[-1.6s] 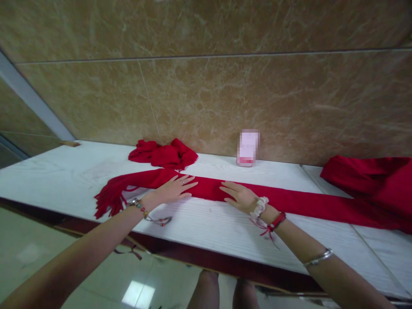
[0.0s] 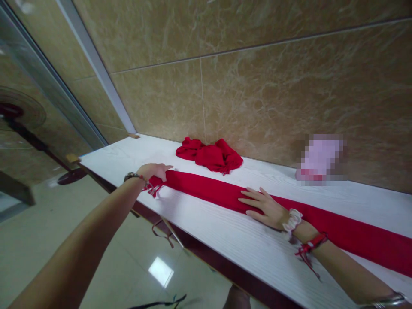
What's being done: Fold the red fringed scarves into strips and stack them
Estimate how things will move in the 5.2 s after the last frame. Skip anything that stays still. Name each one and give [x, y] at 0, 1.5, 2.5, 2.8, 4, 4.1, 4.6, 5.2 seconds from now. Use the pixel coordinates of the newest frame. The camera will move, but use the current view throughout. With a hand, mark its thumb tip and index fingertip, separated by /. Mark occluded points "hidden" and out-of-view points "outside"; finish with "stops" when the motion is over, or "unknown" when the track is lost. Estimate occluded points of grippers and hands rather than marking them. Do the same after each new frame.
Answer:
red fringed scarf: [241, 198] [246, 199] [269, 209] [246, 203] [237, 200] [238, 201] [268, 210] [252, 207]
left hand: [168, 179]/[176, 169] [185, 190]/[194, 184] [242, 189]/[246, 182] [285, 224]/[294, 214] [290, 232]/[305, 229] [290, 232]/[307, 230] [219, 196]/[227, 189] [157, 169]/[159, 165]
right hand: [244, 212]/[235, 200] [216, 204]/[210, 197] [313, 226]/[309, 207] [380, 248]/[364, 226] outside outside [311, 224]/[299, 208] [312, 225]/[299, 208]

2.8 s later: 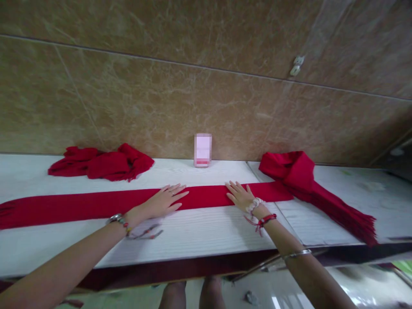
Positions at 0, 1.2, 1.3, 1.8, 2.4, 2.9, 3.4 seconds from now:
red fringed scarf: [151, 201] [143, 201] [144, 202] [172, 200] [161, 202] [155, 198] [154, 198]
left hand: [182, 205]/[190, 194] [183, 210]/[195, 202] [184, 209]/[195, 202] [121, 205]/[133, 195] outside/[4, 198] [25, 207]/[38, 196] [15, 204]/[26, 193]
right hand: [229, 195]/[226, 186] [260, 193]/[256, 188] [255, 188]/[255, 182] [200, 197]/[196, 188] [203, 197]/[198, 189] [102, 222]/[97, 209] [103, 223]/[99, 211]

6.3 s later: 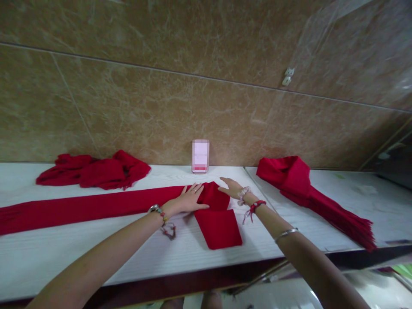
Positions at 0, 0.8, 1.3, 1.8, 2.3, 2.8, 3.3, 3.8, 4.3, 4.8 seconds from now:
red fringed scarf: [158, 197] [165, 194] [163, 195] [165, 194] [167, 195] [170, 194] [167, 195] [169, 194] [171, 194] [201, 214]
left hand: [210, 207]/[205, 185] [206, 206]/[207, 192] [197, 204]/[199, 190] [188, 202]/[190, 190] [186, 201]/[190, 190] [144, 202]/[150, 191] [114, 205]/[122, 192] [85, 205]/[89, 197] [78, 187]/[90, 181] [196, 208]/[199, 207]
right hand: [218, 189]/[216, 181] [222, 207]/[221, 198] [214, 196]/[205, 187] [213, 215]/[212, 201] [199, 197]/[197, 185] [192, 190]/[190, 181] [182, 196]/[179, 187] [182, 195]/[178, 186] [183, 195]/[180, 186] [219, 220]/[209, 215]

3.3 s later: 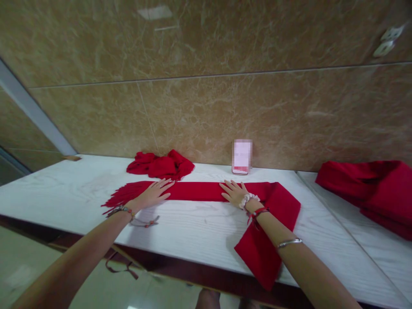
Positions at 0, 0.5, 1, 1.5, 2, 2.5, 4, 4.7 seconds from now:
red fringed scarf: [209, 191] [211, 191] [213, 192] [244, 216] [246, 220] [251, 217] [248, 210] [263, 213]
left hand: [169, 194]/[174, 184] [152, 190]/[154, 185] [151, 177]/[157, 173] [239, 210]/[243, 210] [233, 217]/[245, 219] [256, 204]/[255, 202] [244, 206]/[245, 195] [259, 216]/[253, 197]
right hand: [223, 194]/[219, 185] [223, 194]/[219, 185] [224, 194]/[220, 185] [265, 228]/[253, 220] [266, 223]/[262, 224] [279, 218]/[274, 222] [267, 214]/[259, 214] [323, 211]/[314, 203]

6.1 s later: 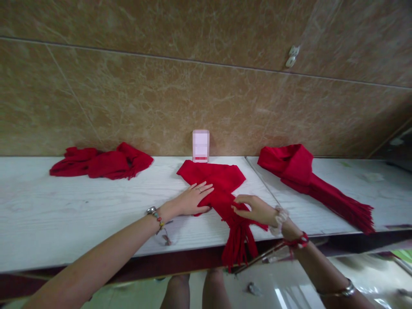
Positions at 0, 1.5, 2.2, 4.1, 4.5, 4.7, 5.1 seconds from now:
left hand: [209, 209]/[215, 190] [188, 190]/[193, 183] [209, 211]/[216, 190] [190, 173]/[188, 173] [184, 179]/[188, 166] [194, 179]/[195, 165] [205, 200]/[208, 187]
right hand: [236, 214]/[232, 216] [222, 215]/[217, 197] [230, 186]/[223, 178] unknown

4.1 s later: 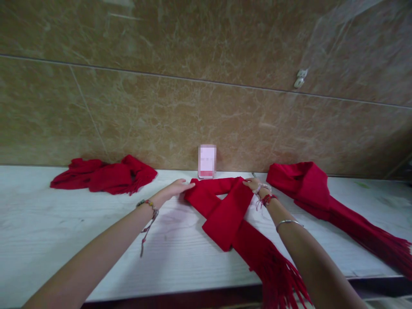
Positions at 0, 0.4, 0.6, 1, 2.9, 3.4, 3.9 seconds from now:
left hand: [195, 191]/[193, 190] [189, 197]/[193, 182] [199, 198]/[200, 182] [211, 223]/[214, 208] [217, 230]/[224, 214] [194, 196]/[197, 191] [207, 184]/[209, 180]

